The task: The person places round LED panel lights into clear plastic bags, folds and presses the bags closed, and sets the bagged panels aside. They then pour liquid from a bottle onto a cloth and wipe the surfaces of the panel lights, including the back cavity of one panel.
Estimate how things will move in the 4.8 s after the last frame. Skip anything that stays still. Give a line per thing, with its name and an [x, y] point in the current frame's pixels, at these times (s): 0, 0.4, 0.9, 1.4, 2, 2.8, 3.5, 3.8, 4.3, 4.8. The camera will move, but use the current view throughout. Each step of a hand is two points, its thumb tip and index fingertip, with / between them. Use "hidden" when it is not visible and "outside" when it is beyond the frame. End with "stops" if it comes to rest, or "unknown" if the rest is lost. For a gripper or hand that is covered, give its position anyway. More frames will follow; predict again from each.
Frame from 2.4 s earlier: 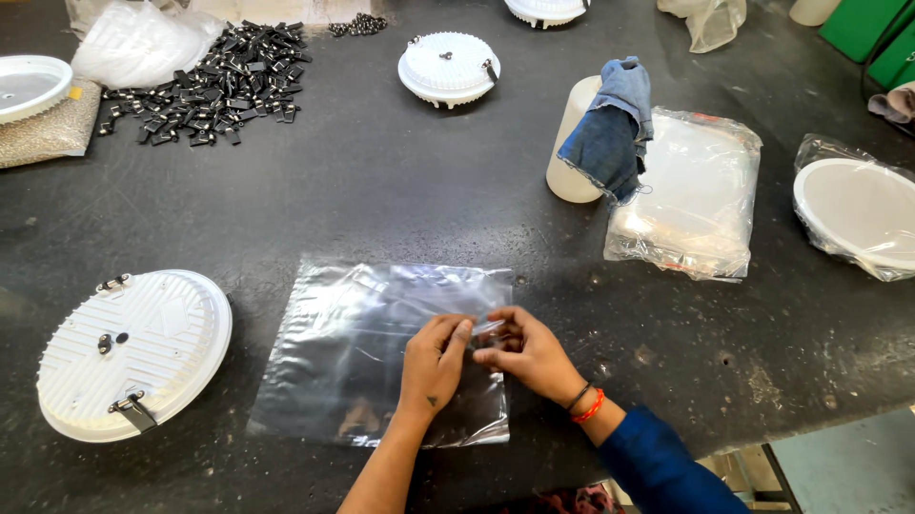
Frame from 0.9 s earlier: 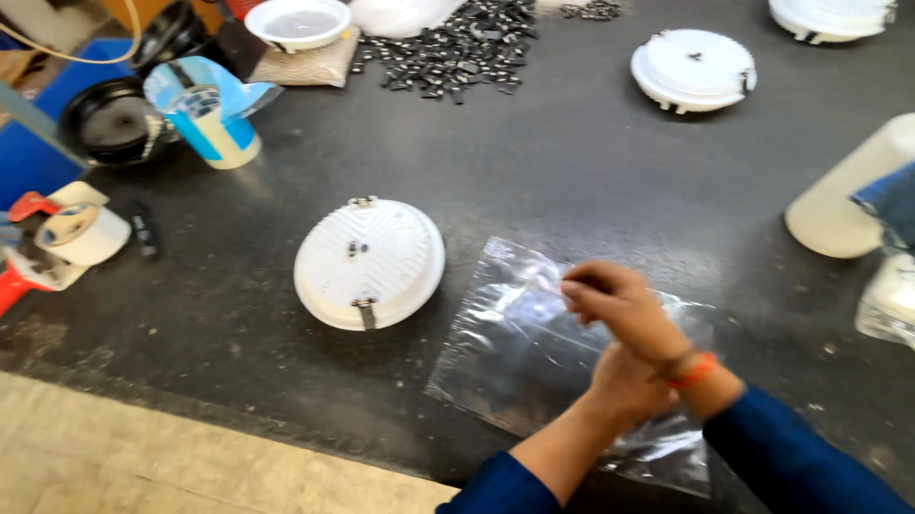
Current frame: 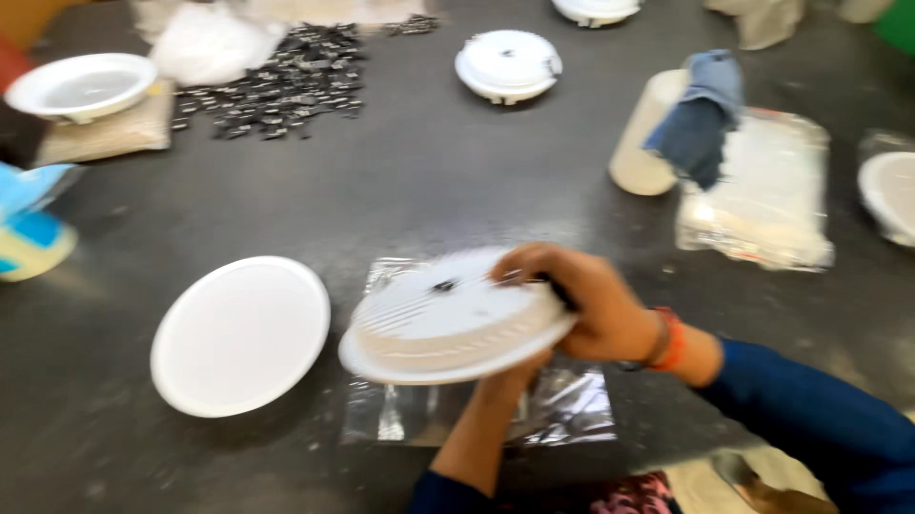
round white LED panel light: [457, 314] [709, 321] [583, 402] [549, 319] [525, 292] [520, 290] [546, 315] [613, 329] [607, 318] [603, 295]
clear plastic bag: [479, 374] [506, 356] [599, 311] [589, 319] [566, 311] [535, 311] [591, 328] [680, 312] [702, 274] [688, 263]
left hand: [554, 316]/[550, 299] [555, 300]/[553, 292] [669, 353]/[657, 350] [531, 414]/[528, 396] [480, 408]/[481, 385] [445, 443]/[462, 416] [563, 378]/[593, 343] [591, 426]/[562, 289] [581, 339]/[564, 320] [568, 326]/[558, 317]
right hand: [528, 327]/[525, 282] [756, 370]/[765, 365] [648, 454]/[628, 428] [567, 380]/[549, 339] [539, 361]/[543, 316] [548, 421]/[556, 355] [572, 399]/[562, 383] [607, 297]/[603, 291] [622, 309]/[605, 309] [564, 304]/[565, 286]

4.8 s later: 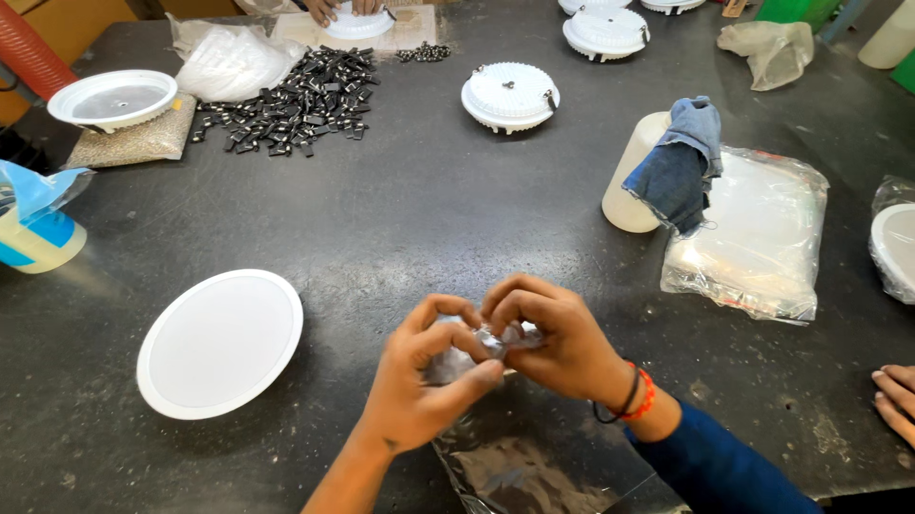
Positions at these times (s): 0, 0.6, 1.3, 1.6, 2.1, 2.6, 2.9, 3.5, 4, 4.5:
round white LED panel light: [479, 354] [519, 332] outside outside outside stops
clear plastic bag: [483, 348] [525, 334] outside outside outside stops
clear plastic bag: [529, 464] [529, 464] [531, 368] [518, 380] [493, 388] [430, 375] [431, 378] [456, 310] [546, 221] [563, 261]
left hand: [493, 372]/[483, 362] [523, 416]/[498, 386] [543, 456]/[532, 399] [547, 426]/[531, 364] [553, 397]/[542, 343] [501, 335]/[468, 302] [500, 335]/[466, 304] [699, 473]/[661, 423] [680, 491]/[663, 490] outside
right hand: [499, 347]/[499, 329] [557, 356]/[561, 310] [869, 287]/[877, 257] [860, 257]/[892, 231] [543, 374]/[537, 353] [529, 361]/[542, 309] [527, 357]/[518, 347] [513, 231]/[518, 228] [614, 89]/[617, 83] [563, 156]/[565, 151]

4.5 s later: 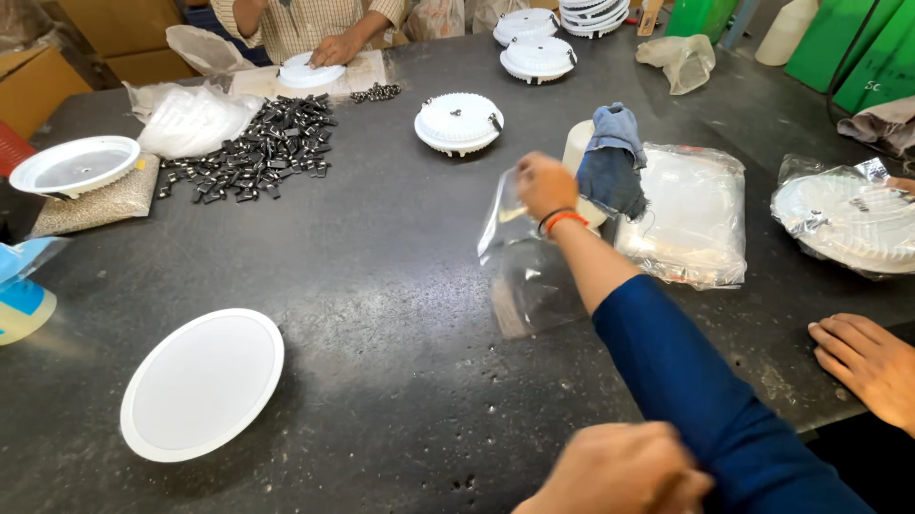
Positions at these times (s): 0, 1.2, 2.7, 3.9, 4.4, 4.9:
clear plastic bag: [529, 254] [517, 255] [504, 408] [401, 396] [412, 385] [416, 382]
left hand: [704, 485]/[662, 479] [688, 474]/[664, 479] [477, 350]/[454, 338] [493, 344]/[476, 316] [484, 333]/[482, 328] [477, 316]/[469, 329]
right hand: [515, 161]/[516, 157] [530, 155]/[536, 153] [482, 298]/[484, 286] [507, 339]/[500, 310] [516, 347]/[511, 348] [507, 330]/[516, 324]

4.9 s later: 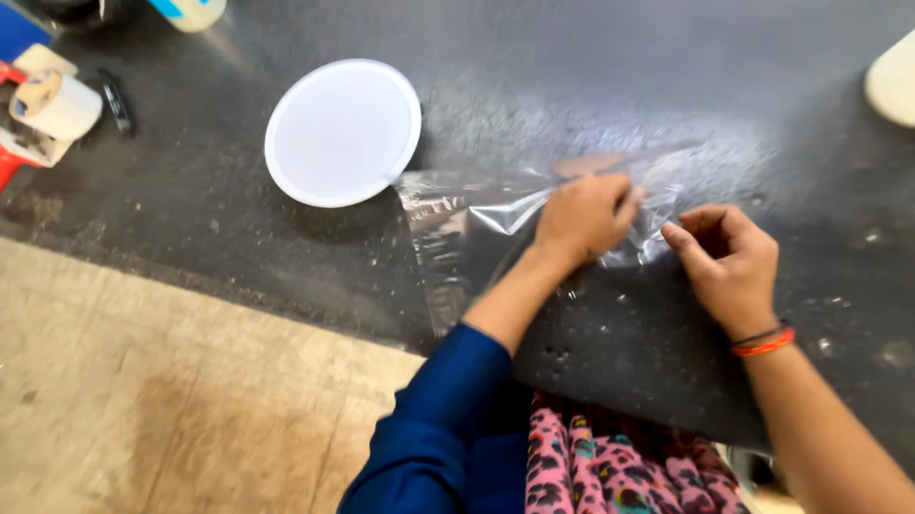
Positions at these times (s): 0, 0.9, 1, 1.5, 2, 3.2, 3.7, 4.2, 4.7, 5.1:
clear plastic bag: [529, 236] [500, 92] [507, 94] [481, 86] [534, 106] [560, 174] [537, 197] [543, 188] [523, 182] [573, 216]
left hand: [639, 193]/[619, 203] outside outside outside [534, 75]/[515, 96] [620, 227]/[624, 217] [627, 261]/[637, 246] [629, 256]/[630, 248] [600, 203]/[619, 177] [703, 254]/[693, 243]
right hand: [671, 227]/[686, 224] [520, 473]/[578, 465] [517, 473]/[575, 464] [512, 407]/[520, 392] [549, 374]/[555, 376] [729, 72]/[761, 16] outside [741, 265]/[743, 262] [730, 254]/[730, 252] [648, 292]/[656, 269]

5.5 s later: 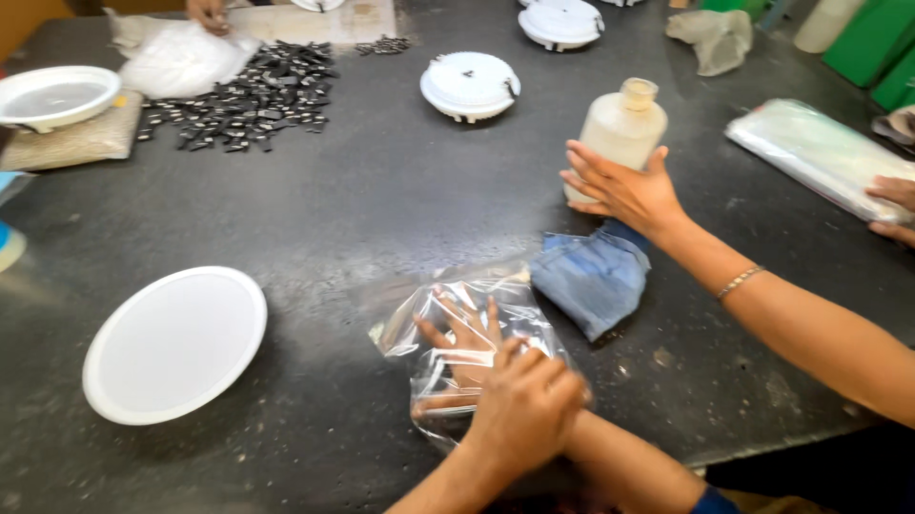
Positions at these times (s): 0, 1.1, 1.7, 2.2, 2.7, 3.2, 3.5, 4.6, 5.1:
round white LED panel light: [174, 344] [141, 322] [613, 390] [539, 432] [486, 376] [440, 320] [429, 296] [463, 396] [469, 397]
clear plastic bag: [465, 350] [414, 313] [377, 315] [409, 330] [446, 310] [438, 313] [430, 326] [460, 378] [468, 384]
left hand: [583, 402]/[578, 394] [501, 349]/[501, 311] [472, 324]/[483, 301] [508, 350]/[513, 333] [402, 414]/[385, 382] [401, 415]/[381, 395] [377, 430]/[382, 420] [405, 414]/[462, 351] [497, 419]/[487, 363]
right hand: [423, 414]/[418, 319] [213, 350]/[167, 326] [692, 370]/[668, 345] [600, 430]/[590, 396] [549, 383]/[538, 365] [431, 392]/[442, 333] [430, 361]/[436, 300] [508, 358]/[507, 355] [533, 370]/[506, 370]

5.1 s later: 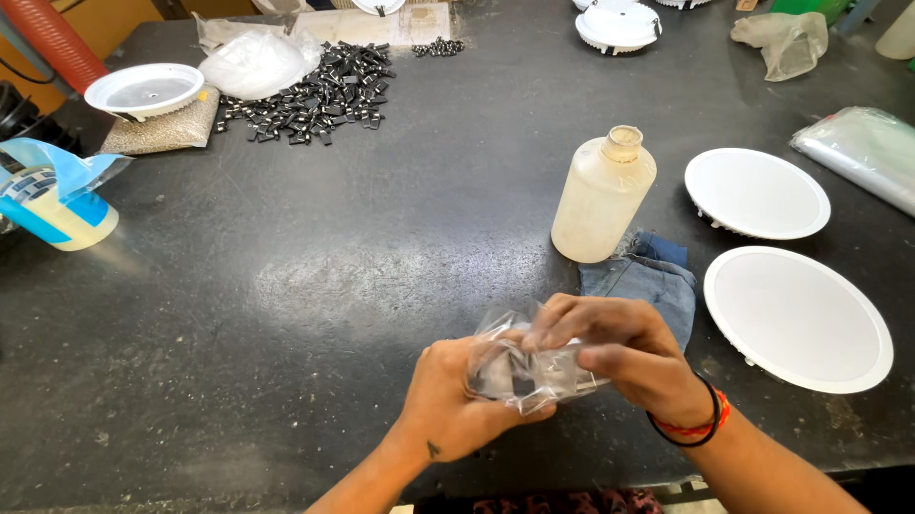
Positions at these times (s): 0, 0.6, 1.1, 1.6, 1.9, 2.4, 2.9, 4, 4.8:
round white LED panel light: [532, 371] [528, 318] [537, 330] [911, 288] outside outside outside hidden hidden
clear plastic bag: [529, 360] [529, 330] [531, 334] outside outside outside outside hidden hidden
round white LED panel light: [796, 318] [796, 318] [796, 318] [796, 318] [796, 318] [789, 293] [782, 310] [310, 325] [298, 327]
round white LED panel light: [756, 193] [756, 193] [756, 193] [756, 193] [756, 193] [756, 193] [756, 193] [751, 191] [513, 361]
left hand: [543, 409]/[534, 354] [513, 365]/[551, 343] [500, 347]/[499, 336] [469, 389]/[464, 375] [477, 402]/[472, 387] [479, 396]/[474, 384] [480, 394]/[478, 381] [351, 329]/[331, 321] [428, 366]/[418, 332]
right hand: [585, 361]/[558, 358] [528, 337]/[543, 296] [515, 379]/[524, 344] outside outside [845, 334]/[868, 317] [739, 290]/[813, 256] [790, 205]/[788, 207] [587, 331]/[565, 320]

